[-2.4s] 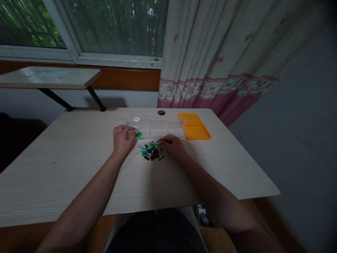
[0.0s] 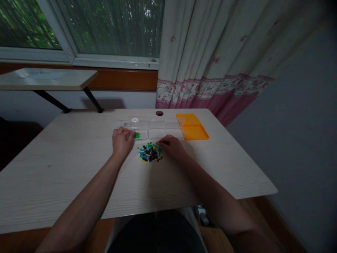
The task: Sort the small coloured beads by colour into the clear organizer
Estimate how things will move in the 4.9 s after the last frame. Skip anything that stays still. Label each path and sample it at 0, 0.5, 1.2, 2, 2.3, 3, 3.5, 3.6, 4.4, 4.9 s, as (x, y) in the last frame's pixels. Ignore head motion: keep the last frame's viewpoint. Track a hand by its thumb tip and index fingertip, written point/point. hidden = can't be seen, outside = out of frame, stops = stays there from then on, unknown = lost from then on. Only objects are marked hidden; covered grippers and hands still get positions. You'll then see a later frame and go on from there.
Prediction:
small green bead: (157, 143) (153, 141) (141, 134) hidden hidden hidden hidden hidden hidden hidden
small green bead: hidden hidden hidden (158, 141) (160, 139) (155, 141) (143, 135) (142, 134) hidden hidden
left hand: (134, 132)/(134, 134) (150, 141)/(153, 140) (142, 135)/(141, 136) (134, 132)/(134, 135) (134, 133)/(133, 135) (155, 144)/(154, 141) (143, 135)/(141, 137) (141, 134)/(139, 136) (140, 133)/(139, 135) (135, 131)/(133, 133)
right hand: (160, 144)/(158, 144) (156, 143)/(154, 143) (158, 145)/(156, 144) (159, 140)/(160, 142) (160, 138)/(161, 141) (155, 140)/(156, 144) (160, 145)/(160, 147) (161, 149)/(161, 150) (163, 152)/(160, 153) (159, 148)/(158, 148)

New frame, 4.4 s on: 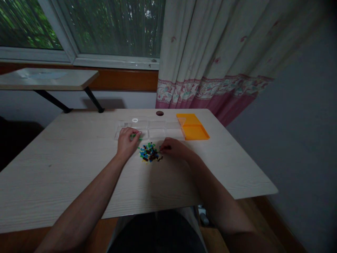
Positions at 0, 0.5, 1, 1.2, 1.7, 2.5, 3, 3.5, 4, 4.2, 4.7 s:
small green bead: hidden hidden hidden hidden hidden hidden (156, 143) (156, 141) (154, 141) (145, 136) hidden
left hand: (140, 133)/(139, 135) (135, 131)/(134, 133) (136, 132)/(136, 133) (143, 137)/(145, 135) (152, 143)/(153, 144) (138, 133)/(138, 134) (137, 133)/(135, 135) (146, 138)/(147, 137) (151, 143)/(152, 142) (145, 137)/(144, 137) (137, 132)/(138, 136)
right hand: (163, 152)/(160, 152) (160, 147)/(158, 148) (157, 142)/(157, 143) (157, 142)/(157, 143) (155, 144)/(155, 145) (156, 146)/(155, 145) (159, 142)/(157, 143) (158, 141)/(156, 142) (156, 142)/(154, 144) (158, 144)/(156, 145) (158, 150)/(156, 149)

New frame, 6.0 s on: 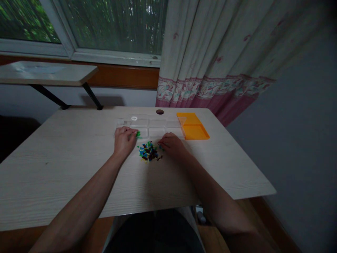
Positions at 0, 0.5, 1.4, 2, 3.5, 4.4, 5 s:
small green bead: hidden hidden (153, 139) (154, 138) (154, 138) (139, 131) hidden
left hand: (136, 132)/(138, 131) (136, 132)/(138, 130) (153, 144)/(155, 137) (151, 142)/(155, 137) (151, 143)/(156, 137) (139, 132)/(138, 130) (136, 132)/(138, 129)
right hand: (160, 144)/(158, 144) (158, 150)/(155, 147) (154, 140)/(153, 141) (155, 140)/(153, 142) (155, 139)/(153, 142) (161, 135)/(161, 137) (162, 135)/(160, 134)

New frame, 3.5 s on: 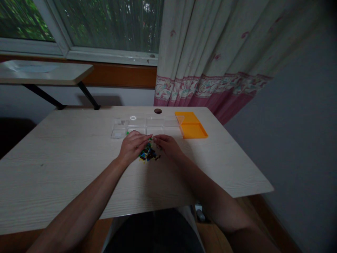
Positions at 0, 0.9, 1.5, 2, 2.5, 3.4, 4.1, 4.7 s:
small green bead: (152, 137) (137, 131) hidden hidden hidden hidden hidden hidden
left hand: (149, 142)/(154, 136) (136, 131)/(136, 130) (134, 131)/(136, 129) (142, 137)/(145, 130) (150, 144)/(151, 139) (135, 131)/(135, 131) (136, 131)/(137, 130) (149, 142)/(153, 138)
right hand: (153, 139)/(151, 141) (159, 135)/(158, 136) (160, 134)/(158, 134) (156, 136)/(157, 137) (151, 141)/(151, 143) (153, 145)/(153, 145) (154, 139)/(153, 140) (152, 140)/(150, 142)

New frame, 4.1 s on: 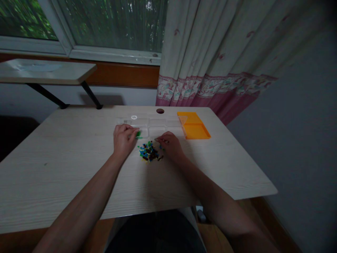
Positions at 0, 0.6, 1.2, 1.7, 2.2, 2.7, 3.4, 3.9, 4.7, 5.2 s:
small green bead: hidden hidden (164, 149) (159, 148) (154, 141) (145, 133) hidden hidden hidden hidden
small green bead: hidden hidden hidden hidden hidden hidden (160, 142) (155, 141) (143, 133) hidden
left hand: (138, 131)/(139, 130) (151, 143)/(155, 138) (137, 130)/(138, 130) (136, 130)/(137, 130) (152, 144)/(157, 138) (145, 135)/(144, 134) (136, 131)/(137, 131) (153, 145)/(156, 141) (141, 132)/(141, 133) (142, 133)/(142, 133)
right hand: (157, 139)/(155, 140) (154, 140)/(153, 142) (167, 149)/(164, 147) (162, 148)/(161, 148) (157, 142)/(156, 142) (164, 143)/(162, 143) (162, 143)/(160, 144) (157, 142)/(156, 143) (156, 147)/(153, 146) (144, 162)/(147, 146)

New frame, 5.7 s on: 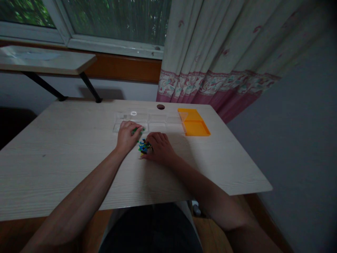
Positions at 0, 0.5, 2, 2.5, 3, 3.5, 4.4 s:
right hand: (141, 155)/(147, 142) (147, 149)/(149, 141) (143, 150)/(141, 148) (145, 148)/(143, 147) (148, 153)/(147, 151) (150, 146)/(149, 145) (156, 135)/(157, 137)

